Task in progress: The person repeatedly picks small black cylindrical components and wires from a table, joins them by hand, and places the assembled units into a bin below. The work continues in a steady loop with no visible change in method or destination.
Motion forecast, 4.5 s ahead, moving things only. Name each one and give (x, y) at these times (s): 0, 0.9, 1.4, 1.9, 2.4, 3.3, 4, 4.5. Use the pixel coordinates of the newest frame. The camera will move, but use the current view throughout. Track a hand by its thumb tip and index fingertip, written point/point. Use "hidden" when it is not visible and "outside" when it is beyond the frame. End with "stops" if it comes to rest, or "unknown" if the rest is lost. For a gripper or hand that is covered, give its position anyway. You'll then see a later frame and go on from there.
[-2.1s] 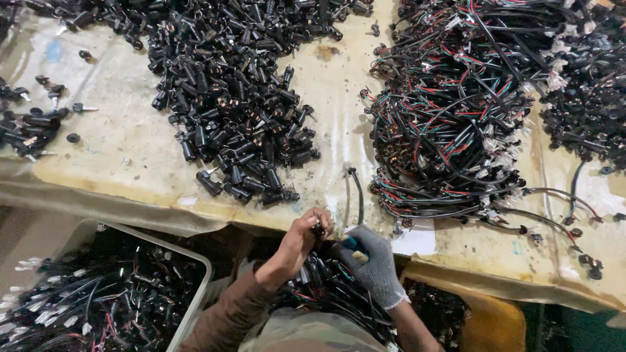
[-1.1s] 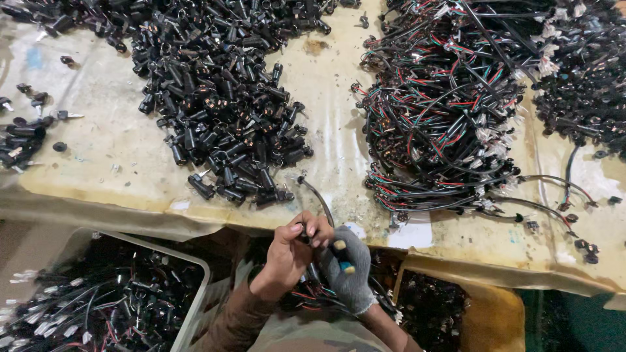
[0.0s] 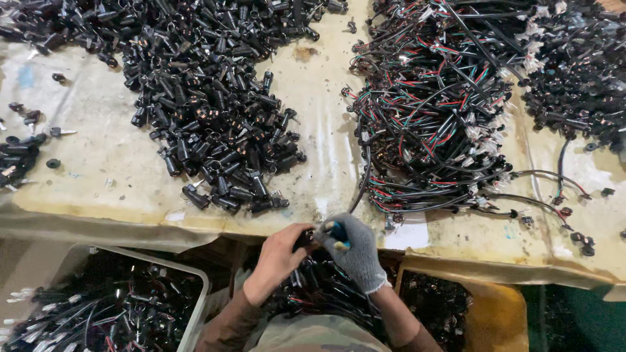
blue and yellow handled pliers: (335, 235) (355, 262) (379, 238) (382, 238) (378, 234) (350, 256) (339, 213) (371, 233)
black cylindrical lock barrel: (307, 238) (325, 250) (323, 231) (316, 230) (300, 214) (316, 248) (281, 220) (312, 245)
left hand: (312, 247)/(310, 225) (320, 263)/(336, 230) (331, 241)/(337, 211) (331, 244)/(324, 212) (308, 227)/(316, 202) (319, 260)/(326, 227) (264, 211)/(288, 218) (326, 257)/(329, 240)
right hand: (319, 234)/(329, 224) (337, 258)/(343, 246) (353, 238)/(363, 230) (356, 239)/(368, 235) (354, 235)/(362, 226) (334, 258)/(333, 247) (335, 213)/(337, 202) (342, 232)/(349, 221)

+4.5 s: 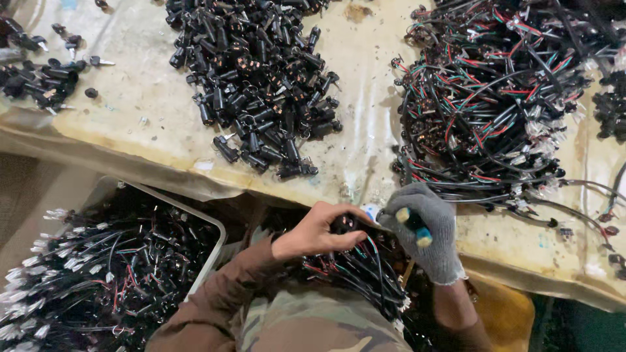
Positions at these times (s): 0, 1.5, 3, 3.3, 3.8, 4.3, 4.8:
blue and yellow handled pliers: (411, 225) (398, 158) (377, 237) (404, 240) (440, 225) (429, 131) (401, 173)
black cylindrical lock barrel: (343, 225) hidden (351, 236) (354, 236) (366, 252) hidden hidden
black sleeved wire harness: hidden hidden (358, 183) (360, 191) (385, 200) hidden hidden
left hand: (356, 240)/(362, 223) (319, 289)/(337, 268) (360, 254)/(370, 235) (365, 248)/(361, 233) (372, 266)/(377, 245) (331, 265)/(356, 240) (327, 127)/(327, 126)
right hand: (379, 219)/(389, 209) (393, 160)/(411, 159) (365, 243)/(369, 224) (362, 240)/(376, 229) (432, 233)/(412, 239) (426, 129)/(430, 138) (388, 173)/(397, 158)

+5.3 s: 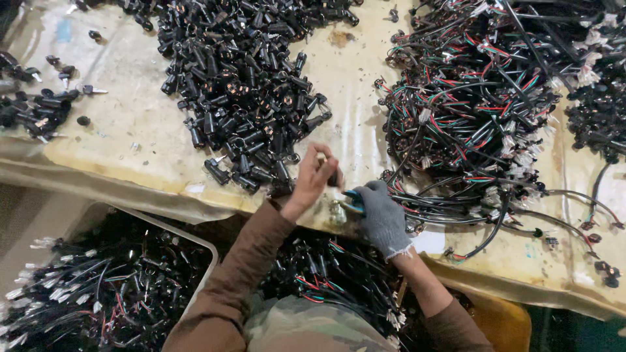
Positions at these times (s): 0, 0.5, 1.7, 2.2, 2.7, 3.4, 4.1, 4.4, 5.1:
blue and yellow handled pliers: (354, 201) (361, 210) (436, 280) (367, 193) (468, 217) (362, 197) (367, 228) (440, 242) (405, 172)
black cylindrical lock barrel: (332, 175) (334, 233) (358, 285) hidden hidden hidden hidden hidden hidden
black sleeved wire harness: (408, 154) (395, 160) (367, 225) hidden hidden hidden hidden hidden hidden
black cylindrical lock barrel: hidden hidden hidden hidden (295, 156) (332, 218) (340, 234) (367, 276) hidden
black sleeved wire harness: hidden hidden hidden hidden hidden (427, 165) (356, 186) (382, 217) hidden
left hand: (334, 158)/(331, 156) (334, 223)/(343, 232) (375, 297)/(384, 274) (328, 297)/(348, 274) (301, 163)/(290, 153) (329, 211)/(340, 218) (350, 244)/(343, 231) (377, 288)/(376, 268) (314, 302)/(348, 273)
right hand: (357, 216)/(357, 192) (360, 209)/(364, 203) (420, 271)/(398, 280) (368, 200)/(377, 186) (443, 187)/(444, 192) (359, 196)/(366, 193) (342, 231)/(357, 221) (463, 255)/(420, 266) (396, 171)/(418, 168)

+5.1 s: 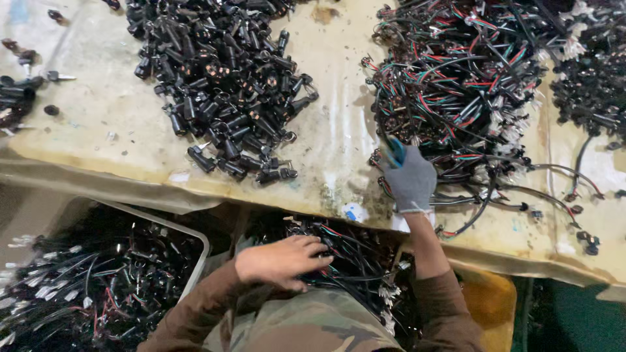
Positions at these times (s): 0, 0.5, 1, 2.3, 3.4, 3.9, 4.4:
blue and yellow handled pliers: (392, 153) (355, 179) (350, 182) (361, 213) (409, 217) (350, 171) (348, 191)
black cylindrical lock barrel: hidden (274, 165) (284, 169) (327, 217) (341, 258) hidden hidden
black sleeved wire harness: (378, 112) (363, 129) (357, 142) (317, 179) (331, 209) hidden hidden
black cylindrical lock barrel: hidden hidden (296, 101) (296, 101) (296, 101) (296, 101) (310, 127)
left hand: (305, 290)/(338, 259) (274, 177)/(278, 156) (308, 163)/(282, 152) (339, 235)/(338, 216) (348, 276)/(351, 263) (322, 172)/(325, 153) (315, 141)/(309, 129)
right hand: (383, 152)/(405, 149) (353, 187)/(352, 172) (343, 189)/(353, 180) (335, 217)/(342, 204) (397, 229)/(386, 236) (353, 175)/(356, 168) (341, 193)/(354, 186)

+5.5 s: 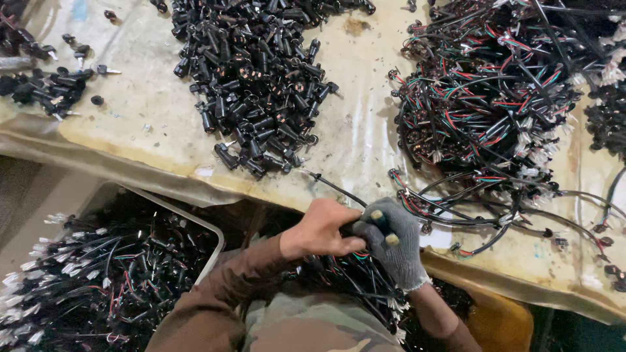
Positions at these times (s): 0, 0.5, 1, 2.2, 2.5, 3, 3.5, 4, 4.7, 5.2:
blue and yellow handled pliers: (382, 227) (459, 253) (417, 171) (364, 192) (366, 194) (374, 229) (428, 251) (416, 212) (459, 254) (363, 199)
black cylindrical lock barrel: (348, 229) (373, 279) (314, 286) hidden hidden hidden hidden hidden hidden hidden
black sleeved wire harness: (344, 193) (367, 226) (379, 296) hidden hidden hidden hidden hidden hidden hidden
black cylindrical lock barrel: hidden hidden hidden (339, 190) (344, 206) (343, 229) (358, 278) hidden hidden hidden
black sleeved wire harness: hidden hidden hidden (402, 149) (403, 151) (345, 183) (359, 213) hidden hidden hidden
black cylindrical lock barrel: hidden hidden hidden (320, 120) (320, 120) (320, 120) (320, 120) (320, 120) (342, 137) (335, 188)
black sleeved wire harness: hidden hidden hidden hidden hidden hidden hidden hidden (444, 181) (406, 175)
left hand: (365, 243)/(357, 227) (379, 296)/(381, 272) (324, 305)/(342, 296) (326, 178)/(350, 191) (347, 205)/(357, 211) (352, 243)/(341, 230) (372, 289)/(375, 271) (309, 309)/(329, 295) (340, 147)/(337, 134) (329, 206)/(345, 189)
right hand: (357, 222)/(370, 218) (474, 266)/(436, 270) (397, 177)/(415, 184) (366, 201)/(366, 185) (362, 202)/(368, 189) (345, 228)/(352, 214) (423, 253)/(397, 267) (403, 209)/(419, 202) (424, 222)/(424, 222) (366, 208)/(366, 193)

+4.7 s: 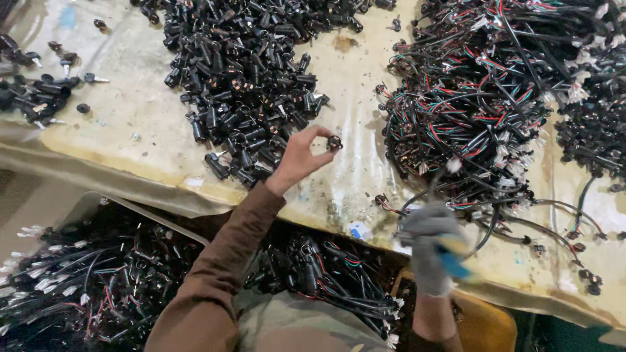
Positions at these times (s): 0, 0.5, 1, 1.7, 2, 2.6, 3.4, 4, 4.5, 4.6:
blue and yellow handled pliers: (449, 256) (354, 205) (415, 231) (439, 244) (430, 262) (383, 204) (356, 212) (367, 207) (361, 255) (367, 248)
black cylindrical lock barrel: (334, 144) (328, 194) (343, 225) (360, 266) (354, 271) hidden hidden hidden hidden hidden
black sleeved wire harness: (433, 186) (395, 180) (402, 172) (369, 215) (367, 218) hidden hidden hidden hidden hidden
black cylindrical lock barrel: hidden hidden hidden hidden hidden hidden (265, 127) (322, 231) (338, 262) (337, 246)
black sleeved wire harness: hidden hidden hidden hidden hidden hidden (372, 166) (381, 167) (325, 206) (333, 209)
left hand: (331, 154)/(328, 140) (321, 212)/(337, 195) (351, 241)/(358, 226) (366, 278)/(369, 256) (364, 285)/(369, 267) (307, 305)/(344, 278) (273, 119)/(268, 115) (322, 219)/(331, 226) (346, 276)/(345, 260) (348, 261)/(347, 245)
right hand: (415, 226)/(415, 226) (357, 213)/(356, 198) (373, 224)/(384, 217) (438, 242)/(421, 257) (418, 273)/(397, 275) (383, 198)/(395, 198) (351, 221)/(356, 200) (358, 216)/(370, 207) (341, 274)/(342, 254) (349, 232)/(364, 225)

